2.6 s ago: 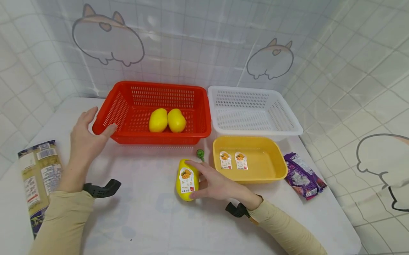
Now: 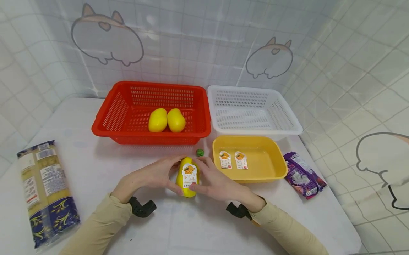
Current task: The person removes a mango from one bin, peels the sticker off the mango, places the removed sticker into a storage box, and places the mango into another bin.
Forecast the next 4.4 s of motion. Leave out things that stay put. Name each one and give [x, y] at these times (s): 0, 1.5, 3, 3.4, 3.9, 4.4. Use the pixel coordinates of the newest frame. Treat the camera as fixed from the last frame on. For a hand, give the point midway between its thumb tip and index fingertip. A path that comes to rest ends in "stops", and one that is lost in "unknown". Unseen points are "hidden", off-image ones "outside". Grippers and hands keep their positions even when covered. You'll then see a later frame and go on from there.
white mango label sticker: [189, 176] [190, 175] [189, 175] [189, 175] [196, 168] [200, 164]
right hand: [184, 173] [185, 168] [184, 169] [184, 170] [191, 161] [195, 157]

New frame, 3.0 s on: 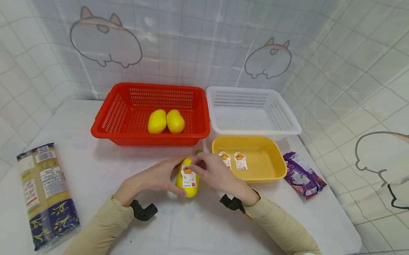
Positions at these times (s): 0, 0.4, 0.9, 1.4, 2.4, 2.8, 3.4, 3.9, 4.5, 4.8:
white mango label sticker: [189, 176] [188, 176] [195, 169] [200, 165] [215, 156] [220, 151] [223, 151] [232, 150] [242, 151] [247, 152]
right hand: [183, 170] [183, 171] [190, 162] [194, 158] [211, 150] [216, 147] [220, 150] [228, 150] [238, 150] [242, 153]

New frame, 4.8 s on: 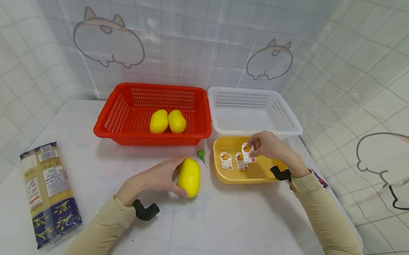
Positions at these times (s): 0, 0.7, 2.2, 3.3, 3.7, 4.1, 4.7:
white mango label sticker: [249, 152] [255, 157] [256, 160] stops
right hand: [244, 153] [250, 157] [253, 163] [254, 164] [255, 163] [255, 162] [253, 159]

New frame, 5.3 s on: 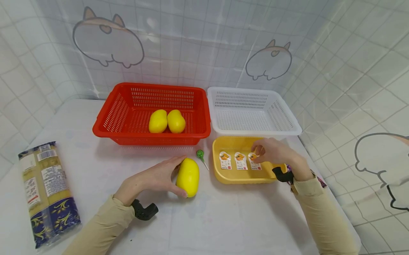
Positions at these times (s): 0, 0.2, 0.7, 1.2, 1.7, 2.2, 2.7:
right hand: [248, 158] [245, 157] [236, 156] [225, 154] [206, 156] [190, 162] [184, 168]

